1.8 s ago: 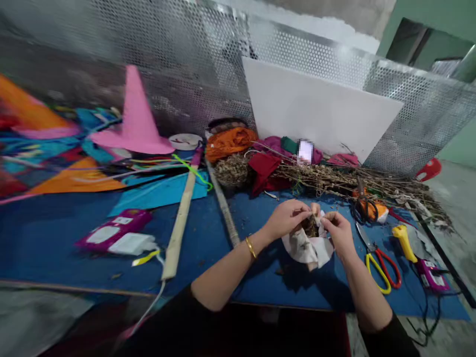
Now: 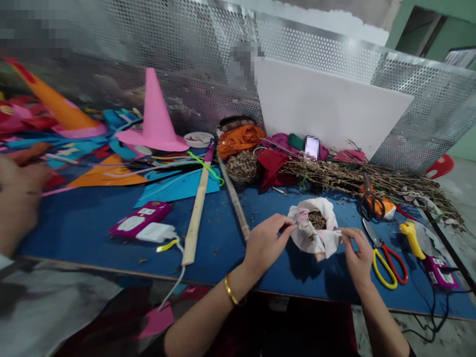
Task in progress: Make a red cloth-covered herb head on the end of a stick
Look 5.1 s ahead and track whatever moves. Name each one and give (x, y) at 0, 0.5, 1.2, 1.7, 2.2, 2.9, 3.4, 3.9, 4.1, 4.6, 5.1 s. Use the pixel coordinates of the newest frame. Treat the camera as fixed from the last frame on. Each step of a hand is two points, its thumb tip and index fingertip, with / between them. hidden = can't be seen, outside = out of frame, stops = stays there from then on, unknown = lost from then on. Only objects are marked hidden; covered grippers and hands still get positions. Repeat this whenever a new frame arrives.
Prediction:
left hand: (294, 224)/(294, 227) (312, 242)/(312, 240) (307, 231)/(312, 237) (322, 222)/(325, 224) (308, 228)/(313, 216) (299, 215)/(303, 202) (281, 198)/(287, 195) (285, 207)/(289, 209) (289, 210)/(290, 213) (263, 207)/(261, 209) (230, 189)/(232, 190)
right hand: (345, 237)/(340, 233) (334, 235)/(333, 232) (331, 241)/(328, 226) (325, 244)/(320, 229) (309, 252)/(312, 221) (325, 234)/(318, 223) (276, 134)/(272, 134) (271, 145)/(272, 146) (265, 145)/(265, 147) (271, 148)/(264, 141) (270, 145)/(269, 147)

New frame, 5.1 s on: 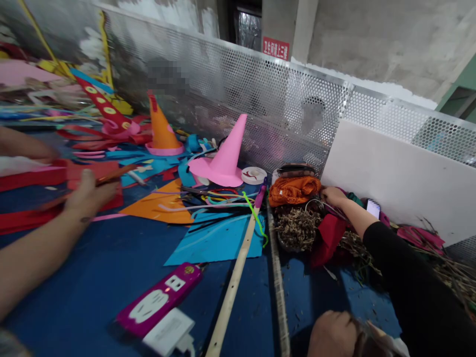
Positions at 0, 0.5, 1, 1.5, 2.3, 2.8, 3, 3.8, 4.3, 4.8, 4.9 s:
dark floral-patterned cloth herb bundle: hidden hidden hidden (328, 185) (329, 186) (327, 174) (330, 178) (324, 267) (327, 291) (316, 274) (317, 277)
left hand: (293, 279)/(285, 266) (286, 272)/(282, 264) (278, 261)/(268, 269) (261, 242)/(260, 267) (268, 253)/(272, 270) (358, 337)/(360, 340) (355, 321)/(357, 330) (329, 259)/(325, 262) (328, 312)/(326, 313) (314, 316)/(308, 324) (314, 313)/(307, 314)
right hand: (324, 200)/(322, 201) (320, 201)/(314, 198) (327, 197)/(320, 196) (335, 188)/(328, 188) (340, 180)/(334, 178) (337, 167)/(335, 167) (344, 168)/(341, 168) (357, 318)/(340, 314) outside (342, 303)/(332, 286) (348, 308)/(340, 296)

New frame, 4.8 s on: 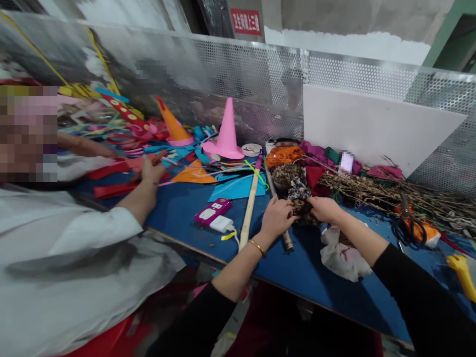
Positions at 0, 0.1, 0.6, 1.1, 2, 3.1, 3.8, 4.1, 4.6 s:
dark floral-patterned cloth herb bundle: (300, 201) (301, 204) (302, 203) (304, 204) (305, 209) (304, 208) (304, 208) (306, 209) (302, 204)
left hand: (295, 216)/(291, 219) (295, 215)/(290, 215) (297, 209)/(301, 202) (299, 211)/(302, 200) (306, 195)/(305, 187) (355, 251)/(361, 235) (361, 253)/(366, 232) (297, 208)/(293, 201) (296, 205)/(297, 200)
right hand: (313, 209)/(308, 204) (318, 212)/(314, 209) (309, 212)/(307, 206) (310, 214)/(305, 213) (330, 202)/(327, 198) (363, 252)/(361, 240) (366, 253)/(366, 241) (371, 247)/(367, 238) (310, 208)/(305, 209)

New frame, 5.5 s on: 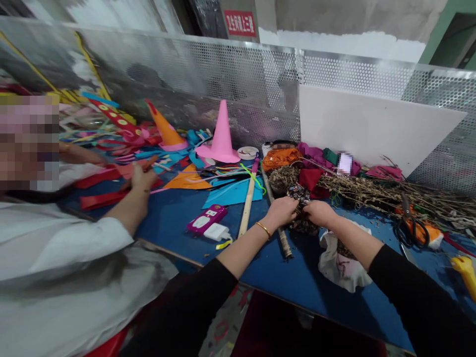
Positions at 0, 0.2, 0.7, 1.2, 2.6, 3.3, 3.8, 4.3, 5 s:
dark floral-patterned cloth herb bundle: (301, 208) (302, 209) (301, 212) (305, 216) (310, 215) (303, 211) (298, 209) stops
clump of dried brown herbs: hidden hidden (290, 202) (290, 203) (362, 241) hidden hidden hidden hidden
left hand: (295, 212)/(295, 209) (298, 207)/(298, 204) (297, 188)/(295, 190) (291, 191)/(295, 195) (358, 241)/(361, 231) (293, 209)/(294, 211) (288, 218)/(288, 211) (290, 221)/(290, 214) (291, 212)/(288, 214)
right hand: (309, 215)/(305, 215) (309, 215)/(304, 215) (308, 217)/(302, 215) (313, 209)/(310, 204) (381, 257)/(374, 255) (317, 223)/(309, 219) (311, 224)/(305, 222) (310, 224)/(305, 223) (303, 234)/(295, 231)

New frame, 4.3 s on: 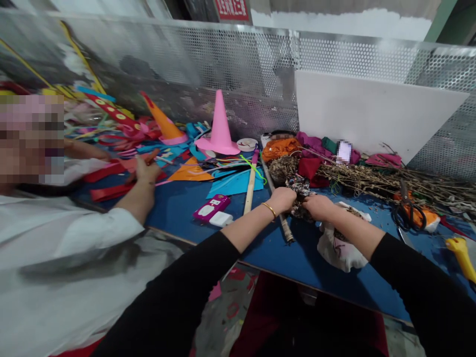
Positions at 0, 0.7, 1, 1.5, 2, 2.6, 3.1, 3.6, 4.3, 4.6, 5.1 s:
clump of dried brown herbs: hidden (288, 201) (288, 198) (303, 194) (358, 227) hidden hidden hidden hidden hidden hidden
left hand: (290, 208)/(291, 202) (291, 200)/(288, 202) (293, 190)/(291, 194) (312, 186)/(311, 186) (353, 231)/(360, 224) (358, 231)/(365, 223) (359, 234)/(363, 230) (362, 237)/(366, 235) (334, 218)/(339, 212) (308, 224)/(310, 216) (296, 190)/(297, 189)
right hand: (309, 211)/(305, 210) (304, 220)/(296, 218) (305, 222)/(297, 219) (329, 228)/(317, 221) (374, 240)/(367, 227) (366, 226)/(364, 226) (373, 228)/(375, 230) (372, 223)/(375, 231) (371, 224)/(374, 232) (375, 227)/(375, 234) (373, 228)/(373, 234)

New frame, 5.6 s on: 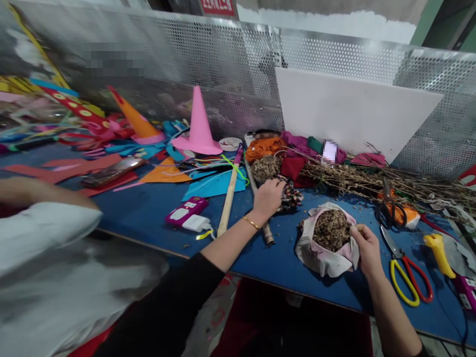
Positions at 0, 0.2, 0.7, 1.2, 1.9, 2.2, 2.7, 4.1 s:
left hand: (279, 192)/(286, 185) (291, 204)/(301, 198) (298, 230)/(306, 223) (318, 216)/(324, 215) (332, 207)/(326, 208) (331, 201)/(330, 199) (336, 202)/(333, 206) (344, 219)/(346, 217)
right hand: (352, 229)/(354, 235) (352, 229)/(354, 234) (351, 228)/(353, 234) (352, 229)/(353, 235) (353, 229)/(354, 236) (354, 228)/(356, 234) (346, 211)/(348, 216) (348, 209)/(353, 207)

